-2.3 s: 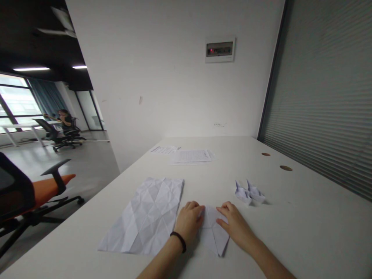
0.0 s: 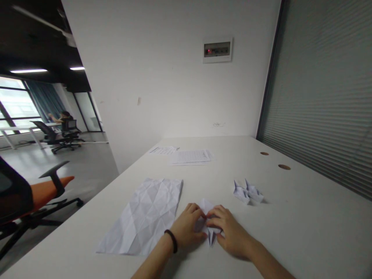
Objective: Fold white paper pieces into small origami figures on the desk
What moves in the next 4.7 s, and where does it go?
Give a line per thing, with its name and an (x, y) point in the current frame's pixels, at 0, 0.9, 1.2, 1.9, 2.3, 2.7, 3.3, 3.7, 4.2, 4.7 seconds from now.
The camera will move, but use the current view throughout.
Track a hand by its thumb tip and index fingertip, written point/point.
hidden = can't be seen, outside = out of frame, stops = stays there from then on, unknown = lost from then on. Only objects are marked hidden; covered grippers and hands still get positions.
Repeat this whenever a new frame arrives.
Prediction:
folded white origami paper: (208, 222) (211, 222) (210, 221) (210, 216) (211, 218) (208, 220) (212, 209) (211, 209) (212, 220) (211, 220)
left hand: (204, 236)/(207, 221) (207, 222)/(211, 217) (207, 241)/(212, 220) (202, 211)/(199, 222) (200, 222)/(206, 206) (203, 211)/(203, 204) (209, 215)/(210, 200) (214, 220)/(215, 202) (201, 216)/(211, 201) (206, 235)/(211, 215)
right hand: (219, 236)/(204, 227) (211, 231)/(208, 225) (219, 238)/(210, 223) (217, 212)/(217, 219) (215, 221)/(213, 212) (215, 211)/(216, 199) (212, 212)/(209, 203) (212, 214)/(209, 204) (219, 215)/(212, 201) (222, 221)/(213, 219)

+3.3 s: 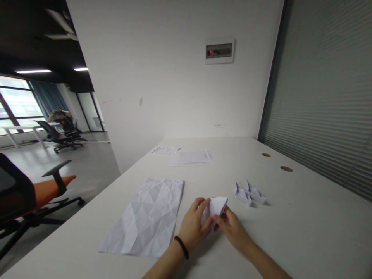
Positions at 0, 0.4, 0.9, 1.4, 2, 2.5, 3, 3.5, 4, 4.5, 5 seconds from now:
folded white origami paper: (214, 211) (214, 211) (214, 222) (212, 222) (211, 220) (211, 222) (214, 225) (216, 214) (214, 223) stops
left hand: (211, 216)/(212, 201) (216, 222)/(217, 203) (203, 217)/(213, 202) (208, 237)/(213, 216) (206, 221)/(205, 227) (203, 217)/(204, 209) (209, 220)/(212, 210) (210, 212)/(208, 210) (217, 234)/(216, 227) (203, 220)/(205, 225) (208, 226)/(211, 220)
right hand: (214, 213)/(211, 204) (215, 215)/(211, 205) (221, 216)/(214, 203) (224, 223)/(215, 220) (216, 222)/(217, 227) (215, 215)/(216, 215) (215, 219)/(213, 214) (213, 214)/(214, 210) (224, 226)/(210, 222) (218, 216)/(212, 211) (216, 227)/(213, 222)

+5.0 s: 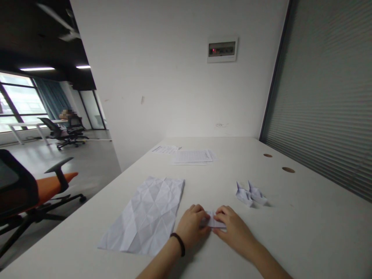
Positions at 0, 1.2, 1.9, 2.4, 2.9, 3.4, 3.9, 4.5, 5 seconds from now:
folded white origami paper: (213, 221) (209, 223) (209, 223) (211, 229) (212, 231) (210, 224) (211, 216) stops
left hand: (208, 226)/(211, 220) (207, 224)/(209, 227) (203, 215)/(203, 218) (204, 222)/(208, 218) (206, 226)/(209, 216) (206, 220)/(210, 209) (210, 219)/(213, 209) (210, 229)/(213, 225) (205, 217)/(206, 217)
right hand: (216, 227)/(212, 222) (212, 225)/(212, 226) (211, 216)/(209, 211) (212, 223)/(208, 215) (214, 228)/(210, 217) (210, 221)/(211, 209) (217, 219)/(214, 217) (216, 226)/(214, 226) (213, 214)/(209, 211)

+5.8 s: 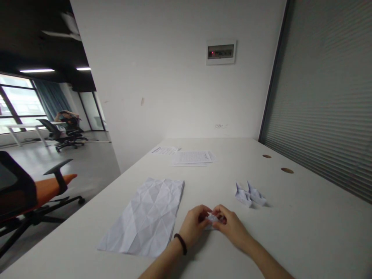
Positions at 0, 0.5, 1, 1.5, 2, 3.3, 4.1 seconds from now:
folded white origami paper: (212, 221) (212, 221) (210, 221) (210, 213) (213, 211) (255, 213) (262, 210)
left hand: (207, 222)/(211, 216) (207, 216)/(210, 217) (203, 214)/(205, 217) (191, 207)/(194, 212) (193, 207)/(198, 202) (188, 203)/(193, 203) (174, 210)/(168, 198)
right hand: (214, 224)/(212, 218) (213, 219)/(211, 220) (216, 215)/(215, 218) (226, 210)/(226, 213) (227, 207)/(226, 210) (271, 204)/(266, 207) (238, 201)/(233, 197)

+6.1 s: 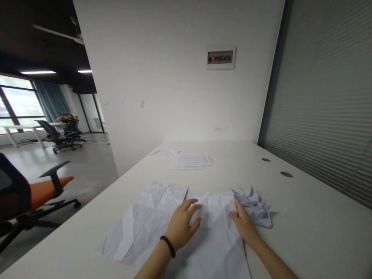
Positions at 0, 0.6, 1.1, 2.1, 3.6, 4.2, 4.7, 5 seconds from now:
creased white paper sheet: (212, 236) (211, 236) (214, 235) (215, 235) (211, 233) (216, 233) (215, 228) (215, 228)
left hand: (200, 219)/(204, 208) (196, 219)/(190, 201) (187, 218)/(184, 191) (214, 244)/(209, 214) (201, 228)/(196, 202) (220, 263)/(218, 220) (216, 251)/(217, 225) (207, 226)/(207, 230)
right hand: (229, 211)/(230, 195) (219, 225)/(219, 208) (236, 217)/(231, 197) (219, 234)/(215, 212) (221, 236)/(212, 224) (219, 233)/(211, 218) (223, 243)/(218, 227) (223, 229)/(221, 230)

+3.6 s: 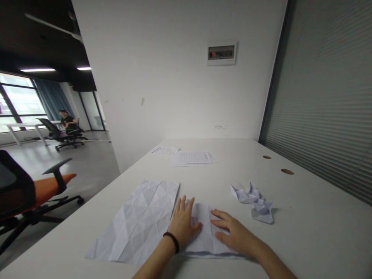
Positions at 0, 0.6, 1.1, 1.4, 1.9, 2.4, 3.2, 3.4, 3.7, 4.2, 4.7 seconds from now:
creased white paper sheet: (208, 231) (212, 231) (211, 226) (210, 226) (211, 230) (211, 224) (239, 197) (211, 216) (213, 220) stops
left hand: (198, 225)/(194, 199) (216, 261)/(216, 217) (213, 248)/(215, 223) (204, 223)/(204, 227) (198, 228)/(204, 209) (204, 225)/(209, 216) (197, 202)/(200, 196) (190, 198)/(196, 195) (217, 258)/(220, 221) (203, 218)/(200, 226) (192, 218)/(201, 215)
right hand: (218, 234)/(209, 221) (216, 231)/(209, 215) (220, 240)/(215, 225) (220, 227)/(219, 228) (221, 229)/(218, 212) (223, 214)/(226, 193) (239, 203)/(235, 193) (231, 222)/(213, 212) (224, 234)/(209, 226) (224, 218)/(219, 216) (226, 215)/(221, 212)

